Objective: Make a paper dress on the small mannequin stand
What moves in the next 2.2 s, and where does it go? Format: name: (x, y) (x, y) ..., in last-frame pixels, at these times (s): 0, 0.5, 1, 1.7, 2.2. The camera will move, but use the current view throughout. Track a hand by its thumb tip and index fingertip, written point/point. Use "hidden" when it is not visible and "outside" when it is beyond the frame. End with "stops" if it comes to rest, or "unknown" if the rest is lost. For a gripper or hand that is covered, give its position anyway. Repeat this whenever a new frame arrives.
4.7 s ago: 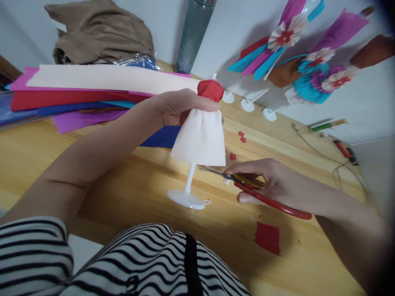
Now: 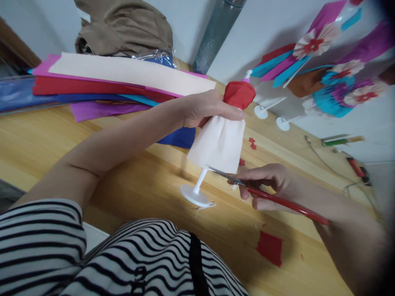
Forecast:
left hand: (249, 118)/(245, 121) (252, 121)/(248, 121) (253, 125)/(246, 122) (254, 128)/(242, 126) (249, 129)/(242, 128)

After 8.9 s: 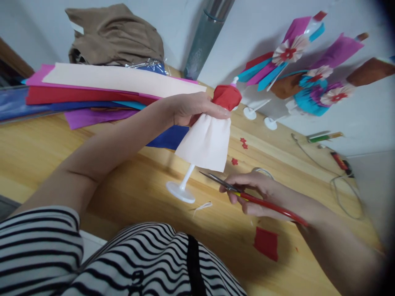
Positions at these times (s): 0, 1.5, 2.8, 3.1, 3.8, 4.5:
scissors with red and yellow handles: (244, 194) (235, 182) hidden (234, 182) stops
right hand: (235, 211)/(225, 201) (217, 191)/(218, 186) unknown

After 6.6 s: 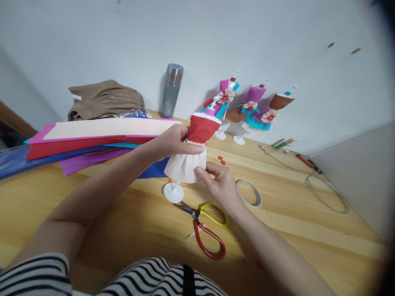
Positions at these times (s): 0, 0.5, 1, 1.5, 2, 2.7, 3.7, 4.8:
small mannequin with red and cream paper dress: (191, 155) (189, 157) (190, 159) (188, 160) (190, 163) (197, 163) (213, 157) (211, 151)
left hand: (205, 155)/(202, 147) (208, 155)/(202, 150) (207, 151)/(203, 148) (208, 152)/(203, 142) (210, 154)/(209, 143) (213, 169)/(212, 140) (204, 182)/(212, 168) (202, 169)/(199, 160)
right hand: (195, 169)/(198, 180) (194, 173)/(205, 187) (192, 174)/(193, 179) (190, 177)/(195, 188) (205, 144)/(200, 148) (215, 145)/(210, 148) (214, 154)/(217, 142) (198, 162)/(203, 149)

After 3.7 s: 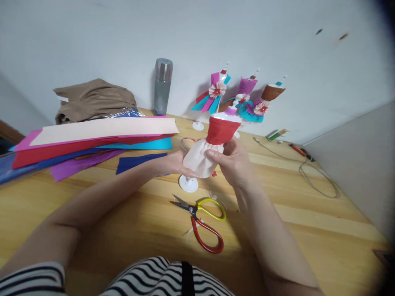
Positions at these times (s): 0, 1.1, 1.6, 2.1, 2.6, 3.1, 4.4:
small mannequin with red and cream paper dress: (206, 153) (207, 149) (204, 151) (203, 149) (197, 148) (201, 139) (200, 138)
left hand: (199, 178)/(206, 164) (197, 165)/(193, 157) (192, 170)/(191, 163) unknown
right hand: (205, 150)/(209, 137) (192, 158)/(196, 145) (192, 165)/(195, 160) (191, 170)/(194, 163) (183, 170)/(186, 165) (187, 162)/(189, 160) (210, 172)/(217, 173)

